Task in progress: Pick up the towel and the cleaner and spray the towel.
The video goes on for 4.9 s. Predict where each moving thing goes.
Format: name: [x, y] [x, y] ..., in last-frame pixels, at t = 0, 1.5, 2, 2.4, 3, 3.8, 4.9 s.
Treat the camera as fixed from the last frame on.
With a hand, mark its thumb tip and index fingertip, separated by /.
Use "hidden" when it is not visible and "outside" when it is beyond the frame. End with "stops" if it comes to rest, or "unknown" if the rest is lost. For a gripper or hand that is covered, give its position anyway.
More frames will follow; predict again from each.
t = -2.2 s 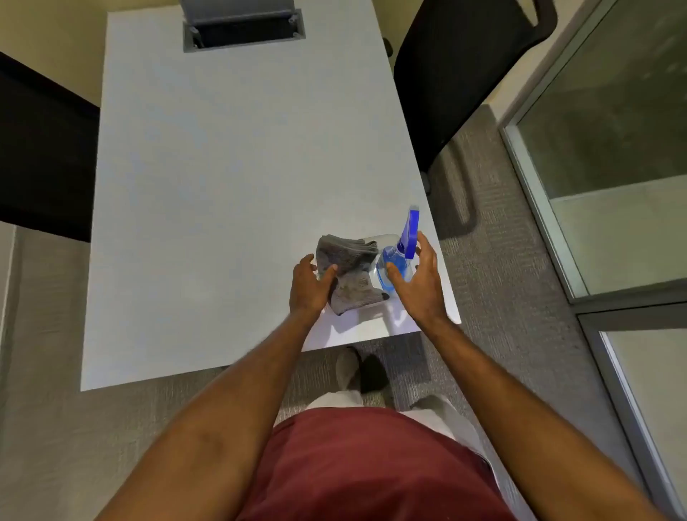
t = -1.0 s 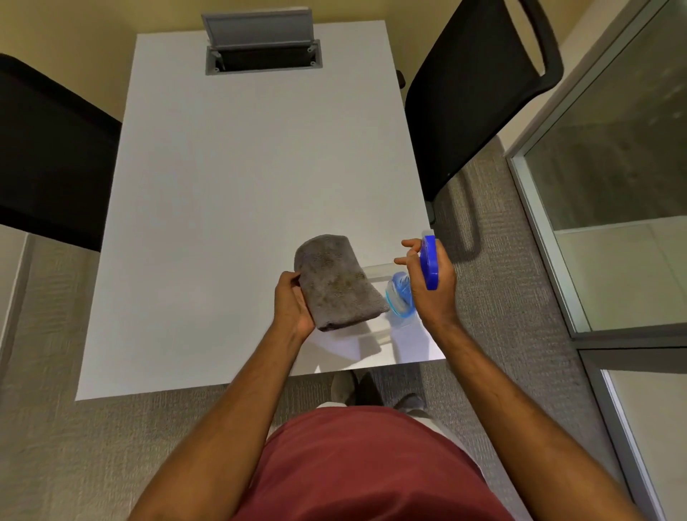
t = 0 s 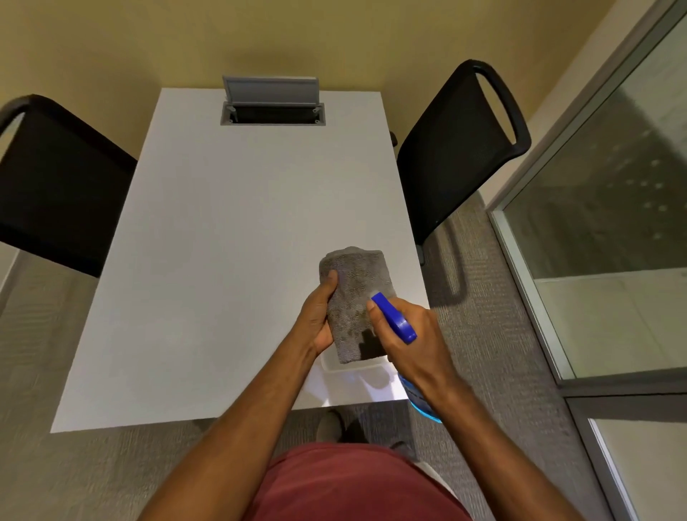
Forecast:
grey towel: [355, 301] [345, 285] [349, 287] [352, 284] [352, 279] [355, 288] [355, 277]
blue spray cleaner bottle: [411, 360] [398, 362] [419, 377] [394, 360] [433, 392] [428, 390] [400, 374]
left hand: [335, 272]/[351, 277] [309, 259]/[331, 262] [314, 257]/[336, 262] [318, 256]/[341, 259] [312, 252]/[333, 254] [320, 259]/[344, 261] [319, 250]/[340, 253]
right hand: [371, 304]/[385, 333] [372, 332]/[391, 363] [387, 316]/[396, 345] [364, 336]/[382, 362] [399, 335]/[414, 367] [391, 336]/[405, 368] [369, 343]/[388, 370]

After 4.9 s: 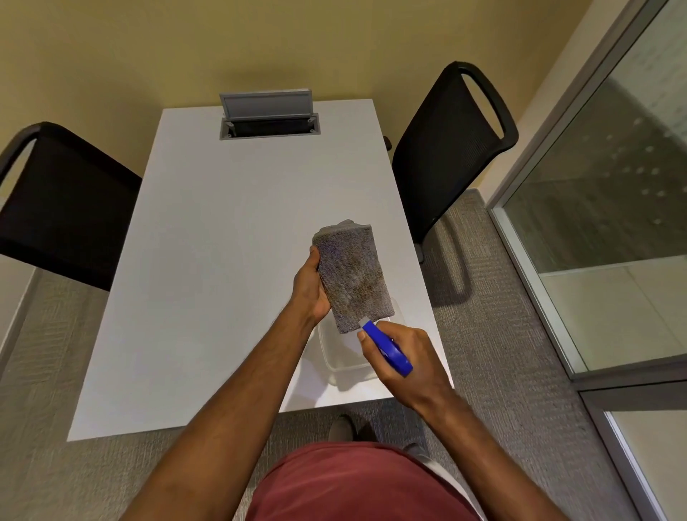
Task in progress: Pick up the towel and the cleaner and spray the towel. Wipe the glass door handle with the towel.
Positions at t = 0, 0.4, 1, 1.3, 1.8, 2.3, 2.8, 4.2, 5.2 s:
grey towel: [352, 275] [348, 277] [334, 275] [329, 280] [323, 284] [326, 281] [342, 236] outside outside
blue spray cleaner bottle: [394, 359] [422, 372] [418, 330] [399, 303] [387, 315] [391, 315] [396, 316] hidden hidden
left hand: [315, 250]/[337, 253] [310, 251]/[332, 254] [294, 252]/[317, 252] [290, 257]/[313, 256] [284, 259]/[307, 258] [287, 255]/[309, 255] [301, 207]/[328, 205] outside outside
right hand: [363, 332]/[382, 357] [392, 313]/[404, 343] [408, 280]/[417, 298] [391, 277]/[402, 280] [377, 292]/[388, 287] [374, 297]/[386, 283] [398, 336]/[427, 285] outside outside

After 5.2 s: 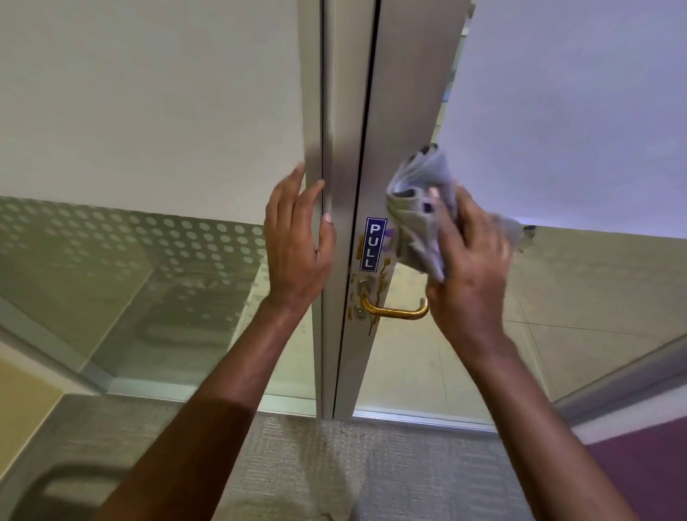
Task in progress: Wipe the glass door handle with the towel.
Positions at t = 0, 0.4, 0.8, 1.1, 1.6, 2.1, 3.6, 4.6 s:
grey towel: [429, 213] [410, 231] [407, 274] [415, 216] [411, 254] [396, 290] [425, 283] [404, 313]
left hand: [325, 215]/[320, 181] [342, 191]/[342, 151] [353, 189]/[345, 149] [348, 193]/[342, 151] stops
right hand: [432, 251]/[428, 200] [401, 264]/[378, 218] [397, 298]/[369, 263] [397, 239]/[388, 198] [398, 269]/[378, 235] [381, 304]/[362, 272] [392, 304]/[385, 276] [372, 311]/[377, 310]

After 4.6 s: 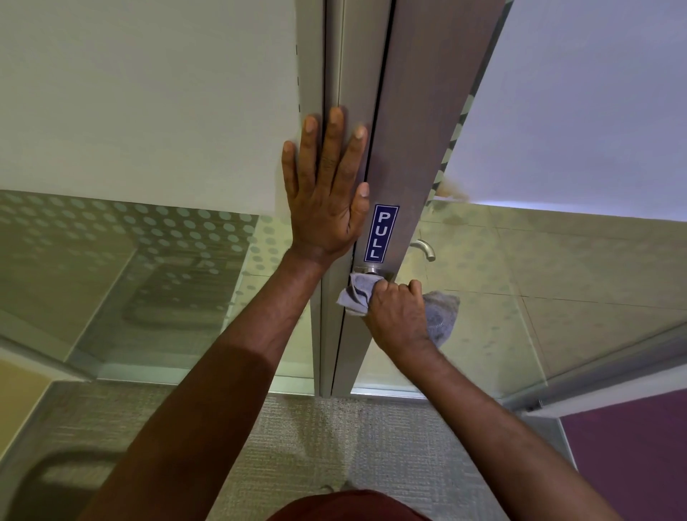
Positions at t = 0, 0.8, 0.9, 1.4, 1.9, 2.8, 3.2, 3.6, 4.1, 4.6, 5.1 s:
grey towel: [413, 308] [410, 307] [413, 307] [438, 305] [415, 311] [441, 342] [416, 316] [416, 322] [411, 317] [439, 310] [439, 301]
right hand: [378, 306]/[383, 305] [380, 309]/[383, 303] [387, 314]/[387, 298] [427, 311]/[420, 292] [381, 307]/[384, 296] [458, 316]/[447, 313] [440, 285]/[425, 292] [439, 300]/[423, 303] [381, 325]/[375, 286] [424, 312]/[416, 279] [401, 304]/[389, 280]

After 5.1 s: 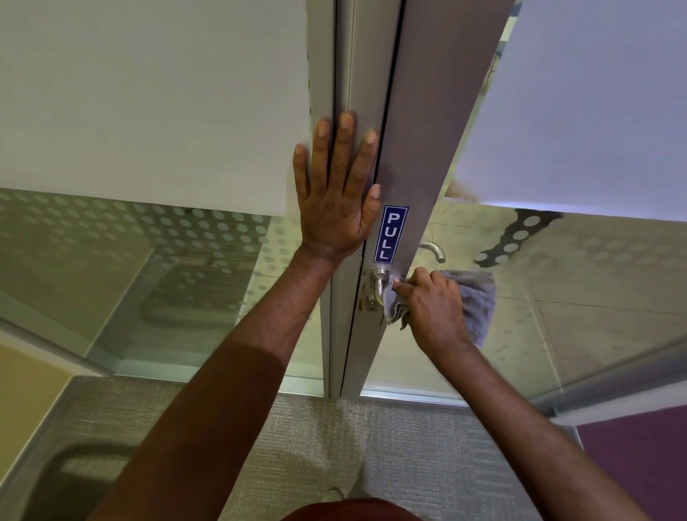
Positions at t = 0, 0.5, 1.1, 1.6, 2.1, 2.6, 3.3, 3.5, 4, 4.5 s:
grey towel: [449, 303] [448, 283] [432, 270] [423, 298] [427, 252] [419, 275] [426, 354] [417, 368] [395, 397] [420, 372]
right hand: [409, 305]/[398, 281] [423, 298]/[412, 255] [390, 286]/[385, 236] [364, 301]/[367, 278] [397, 276]/[387, 234] [384, 279]/[384, 235] [422, 342]/[416, 317] [422, 347]/[412, 331] [427, 327]/[396, 338] [428, 351]/[420, 354]

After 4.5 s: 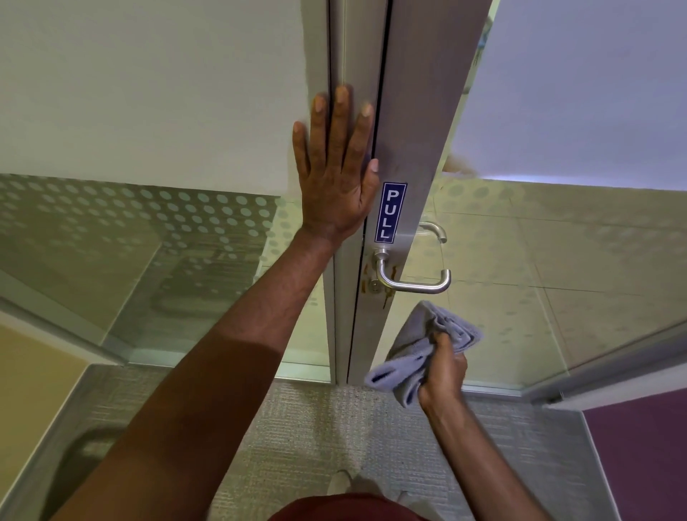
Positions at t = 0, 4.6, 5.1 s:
grey towel: [422, 349] [394, 298] [369, 325]
right hand: [430, 328]/[422, 331] [372, 306]/[376, 297] [356, 323]/[361, 328]

